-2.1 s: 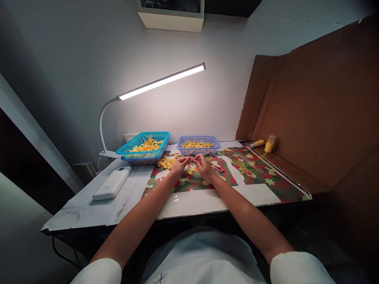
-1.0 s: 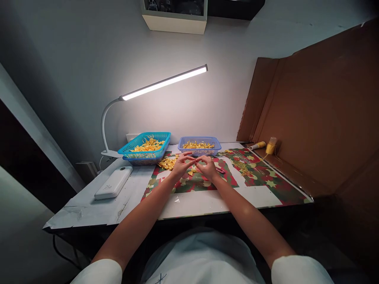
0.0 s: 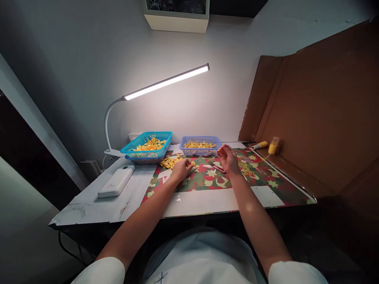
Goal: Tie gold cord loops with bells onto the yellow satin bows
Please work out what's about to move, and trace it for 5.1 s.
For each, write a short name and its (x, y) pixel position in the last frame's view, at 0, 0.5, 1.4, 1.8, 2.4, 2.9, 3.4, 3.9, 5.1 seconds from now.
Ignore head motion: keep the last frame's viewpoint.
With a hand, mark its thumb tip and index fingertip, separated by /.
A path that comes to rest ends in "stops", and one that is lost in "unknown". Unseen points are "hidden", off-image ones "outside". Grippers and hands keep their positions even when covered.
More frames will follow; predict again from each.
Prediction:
needle with thin gold thread: (217, 153) (200, 159) hidden hidden hidden hidden hidden hidden hidden
left hand: (194, 166)/(191, 167) (197, 162)/(192, 161) (198, 164)/(194, 163) (198, 164)/(194, 165) (198, 163)/(195, 165) (197, 163)/(195, 165) (198, 166)/(197, 168) (193, 167)/(194, 166) (189, 158)/(190, 160)
right hand: (222, 145)/(220, 149) (200, 161)/(202, 168) (199, 163)/(202, 171) (199, 163)/(202, 171) (198, 162)/(199, 165) (196, 168)/(199, 165) (199, 163)/(199, 165) (236, 142)/(237, 146) (228, 153)/(229, 155)

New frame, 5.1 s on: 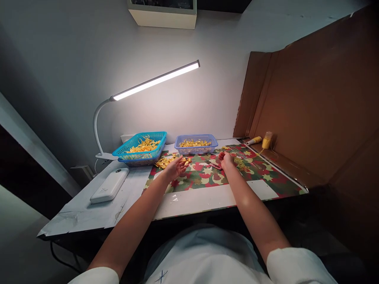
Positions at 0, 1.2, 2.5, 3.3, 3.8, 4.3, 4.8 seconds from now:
yellow satin bow with gold loop: (187, 163) (192, 173) (203, 190) stops
left hand: (184, 157)/(185, 159) (194, 174)/(194, 175) (203, 184)/(201, 180) (181, 164)/(179, 165) (181, 164)/(181, 161) (184, 160)/(184, 164) (186, 159)/(187, 165)
right hand: (224, 150)/(224, 152) (226, 150)/(226, 150) (193, 150)/(194, 150) (201, 158)/(200, 159) (192, 163)/(192, 163) (195, 159)/(194, 160) (195, 162)/(192, 163)

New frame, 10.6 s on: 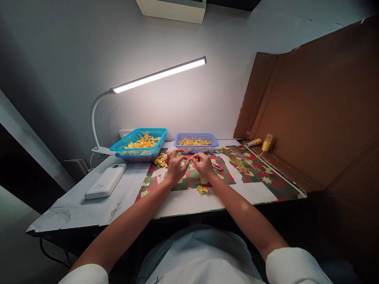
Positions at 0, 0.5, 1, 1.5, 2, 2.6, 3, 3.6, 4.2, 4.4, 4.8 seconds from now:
yellow satin bow with gold loop: (202, 190) (202, 190) (202, 190) (203, 188) (196, 159) (197, 164) stops
needle with thin gold thread: (200, 177) (200, 175) (200, 175) (200, 169) (196, 152) (196, 158) stops
left hand: (190, 159)/(189, 161) (190, 160)/(189, 163) (195, 166)/(193, 169) (203, 191)/(200, 188) (199, 161)/(197, 161) (199, 166)/(197, 166) (200, 167)/(196, 170) (197, 164)/(197, 169) (199, 166)/(197, 169) (197, 165)/(196, 169) (196, 169)/(194, 172)
right hand: (192, 158)/(191, 161) (193, 159)/(192, 162) (196, 164)/(197, 167) (203, 170)/(204, 173) (199, 160)/(200, 162) (201, 165)/(199, 166) (201, 164)/(200, 165) (201, 165)/(200, 166) (200, 165)/(199, 166) (201, 163)/(202, 166) (200, 166)/(199, 170)

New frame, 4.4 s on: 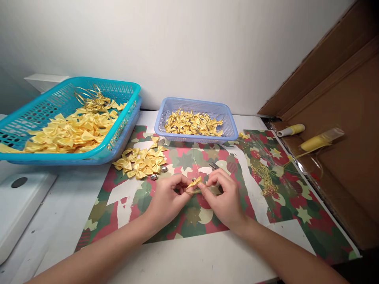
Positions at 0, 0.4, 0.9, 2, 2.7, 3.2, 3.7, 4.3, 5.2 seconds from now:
yellow satin bow with gold loop: (195, 183) (196, 188) (191, 182) (186, 175) (186, 176) (188, 184) (198, 221) (191, 185) (192, 189)
small silver bell: hidden (195, 184) hidden hidden (190, 181) (187, 192) (197, 231) (193, 193) (193, 196)
needle with thin gold thread: (196, 166) (196, 168) (199, 180) (223, 194) (223, 199) (221, 183) (203, 185) (201, 192) (201, 194)
left hand: (196, 187)/(193, 191) (193, 192)/(190, 201) (193, 185)/(187, 192) (188, 176)/(182, 180) (190, 177)/(184, 181) (184, 188)/(177, 186) (195, 229)/(187, 218) (194, 188)/(185, 191) (194, 191)/(186, 194)
right hand: (204, 184)/(206, 192) (201, 188)/(198, 194) (206, 195)/(205, 204) (287, 219)/(280, 219) (292, 189)/(286, 199) (239, 170)/(239, 175) (200, 152)/(203, 157) (210, 195)/(212, 205) (210, 194)/(210, 206)

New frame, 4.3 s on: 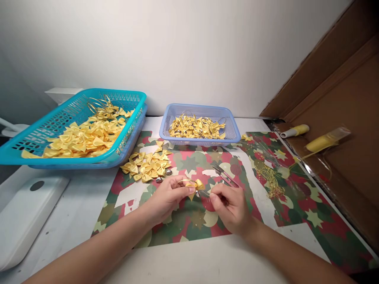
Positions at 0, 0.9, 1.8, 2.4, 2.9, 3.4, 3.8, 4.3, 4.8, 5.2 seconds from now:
yellow satin bow with gold loop: (195, 187) (197, 191) (197, 192) (198, 193) (198, 192) (197, 191) (197, 191) (197, 192) (196, 195) (196, 195)
small silver bell: (197, 194) (197, 198) (197, 200) (198, 200) (198, 199) (197, 198) (197, 198) (198, 200) stops
right hand: (214, 196)/(216, 207) (215, 196)/(215, 208) (216, 198)/(219, 211) (216, 198)/(219, 210) (213, 194)/(208, 201) (212, 195)/(207, 204) stops

